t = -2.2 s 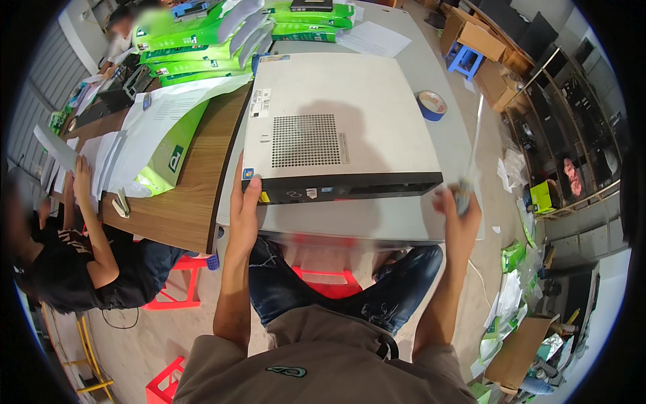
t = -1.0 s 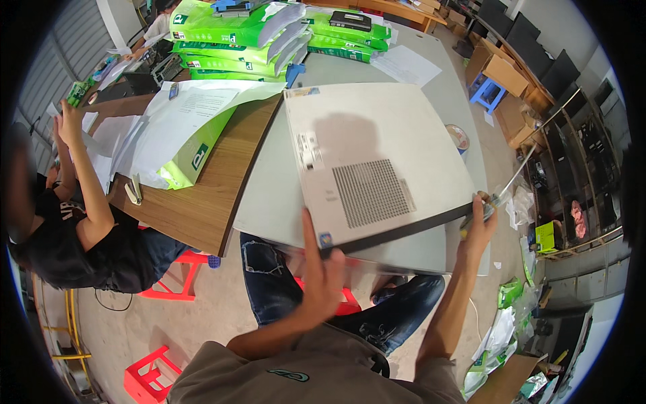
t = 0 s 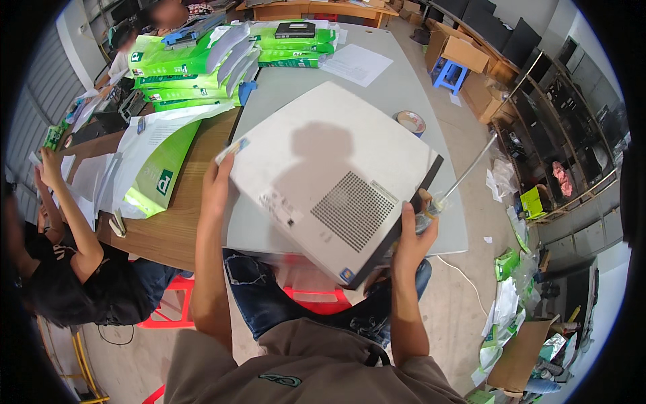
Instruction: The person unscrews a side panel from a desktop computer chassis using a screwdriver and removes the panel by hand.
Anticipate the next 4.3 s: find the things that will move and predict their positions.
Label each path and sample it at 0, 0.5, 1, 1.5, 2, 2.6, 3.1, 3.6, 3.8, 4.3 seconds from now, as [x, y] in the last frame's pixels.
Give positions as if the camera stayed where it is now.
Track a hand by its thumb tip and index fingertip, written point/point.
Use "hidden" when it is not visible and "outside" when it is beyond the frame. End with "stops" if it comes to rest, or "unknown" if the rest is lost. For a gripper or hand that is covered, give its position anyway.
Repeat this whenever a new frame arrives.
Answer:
long screwdriver with yellow-grey handle: [442, 199] [365, 99] [466, 171] [440, 205] [418, 181] [427, 205] [434, 195] [434, 185] [441, 180] [440, 182]
white computer cover panel: [331, 177] [299, 170] [328, 151] [346, 147] [316, 160] [319, 160] [305, 156] [306, 151] [306, 147] [308, 152]
grey metal computer chassis: [331, 182] [299, 178] [323, 166] [343, 163] [316, 175] [320, 175] [306, 172] [308, 166] stops
left hand: [231, 154]/[233, 151] [275, 287]/[232, 260] [403, 288]/[383, 245] [256, 154]/[254, 138] [228, 202]/[219, 182] [227, 195]/[219, 171] [224, 197]/[222, 173] [238, 193]/[231, 168] stops
right hand: [410, 204]/[422, 192] [363, 117]/[363, 104] [437, 183]/[442, 172] [428, 207]/[421, 197] [413, 180]/[403, 175] [419, 204]/[411, 193] [422, 197]/[417, 187] [422, 187]/[420, 178] [427, 183]/[424, 174] [426, 182]/[423, 173]

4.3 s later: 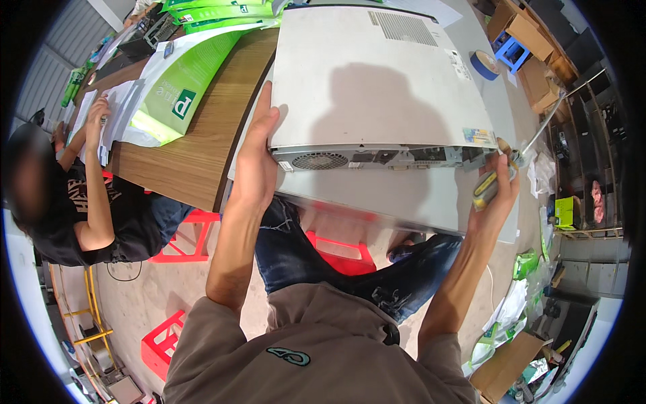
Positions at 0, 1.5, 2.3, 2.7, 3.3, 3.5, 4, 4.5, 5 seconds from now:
long screwdriver with yellow-grey handle: [517, 160] [511, 161] [511, 163] [513, 163] [507, 167] [503, 218] [469, 192] [506, 202] [502, 196]
white computer cover panel: [376, 81] [372, 92] [374, 94] [373, 97] [377, 101] [377, 86] stops
grey metal computer chassis: [376, 99] [373, 109] [374, 110] [372, 113] [378, 115] [377, 102] stops
left hand: [272, 113]/[274, 88] [259, 104]/[275, 84] [283, 107]/[277, 83] [268, 103]/[277, 83] [284, 110]/[271, 82] [305, 130]/[279, 87] [322, 172]/[322, 138] [282, 180]/[272, 155] [263, 153]/[254, 130]
right hand: [503, 155]/[498, 144] [502, 159]/[498, 148] [502, 162]/[499, 151] [503, 164]/[499, 151] [497, 165]/[496, 153] [499, 203]/[498, 193] [446, 185]/[448, 178] [484, 192]/[492, 174] [479, 191]/[487, 177]

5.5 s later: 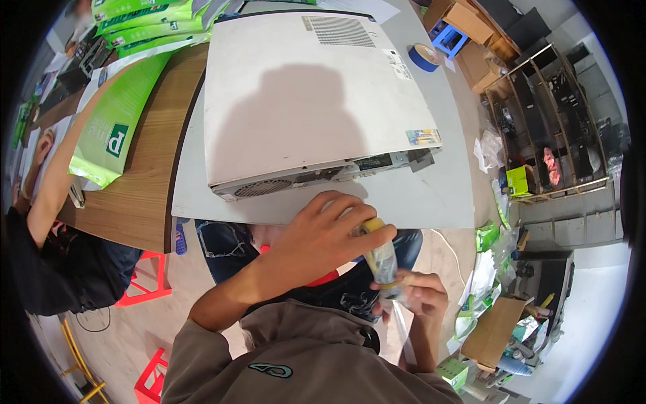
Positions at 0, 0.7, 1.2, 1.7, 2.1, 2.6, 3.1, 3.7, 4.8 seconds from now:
long screwdriver with yellow-grey handle: [389, 283] [393, 264] [417, 231] [449, 165] [447, 249] [432, 153] [438, 262] [425, 188] [436, 225]
left hand: [357, 243]/[388, 227] [364, 229]/[390, 205] [333, 210]/[344, 199] [312, 202]/[321, 192] [316, 208]/[324, 196] [314, 203]/[323, 195] stops
right hand: [416, 294]/[395, 270] [398, 294]/[380, 295] [435, 255]/[437, 252] [518, 146]/[500, 135] [506, 190]/[488, 190] [497, 134]/[488, 130] [489, 225]/[479, 228] [495, 159]/[474, 149] [491, 195]/[478, 196]

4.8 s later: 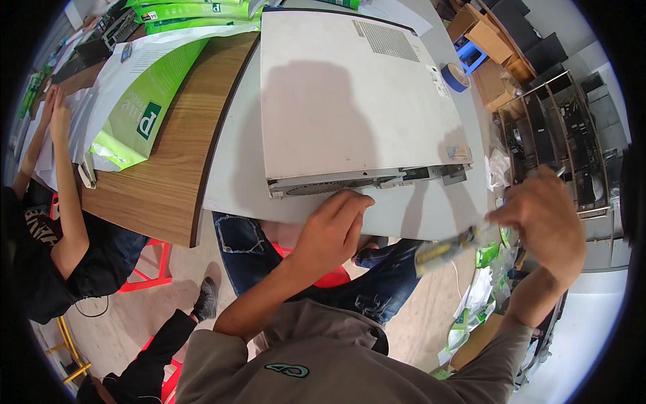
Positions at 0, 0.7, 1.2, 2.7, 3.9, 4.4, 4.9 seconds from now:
long screwdriver with yellow-grey handle: [466, 238] [464, 217] [496, 152] [488, 172] [487, 171] [480, 155] [480, 128]
white computer cover panel: [363, 96] [363, 96] [363, 96] [358, 90] [361, 92] [360, 81] [355, 77]
left hand: [358, 208]/[367, 201] [321, 203]/[332, 188] [407, 154]/[427, 134] [259, 171]/[262, 191] [247, 161]/[252, 190] [248, 147]/[255, 184] [257, 83]/[259, 83]
right hand: [515, 216]/[504, 216] [475, 250]/[471, 255] [451, 169]/[470, 178] [463, 163]/[463, 173] [474, 164]/[465, 174] [464, 151]/[459, 168] [475, 136]/[460, 136]

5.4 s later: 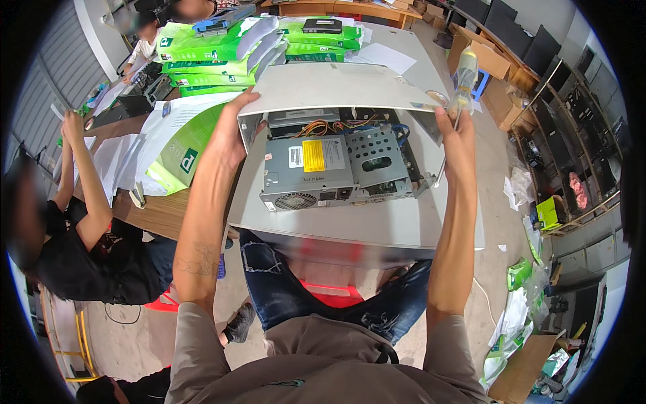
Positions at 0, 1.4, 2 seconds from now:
long screwdriver with yellow-grey handle: [461, 96] [520, 254] [545, 242]
white computer cover panel: [343, 89] [539, 149] [537, 136]
left hand: [254, 92]/[258, 91] [510, 75]/[494, 23] [492, 64]/[486, 65]
right hand: [439, 106]/[442, 103] [510, 242]/[511, 243] [539, 233]/[537, 228]

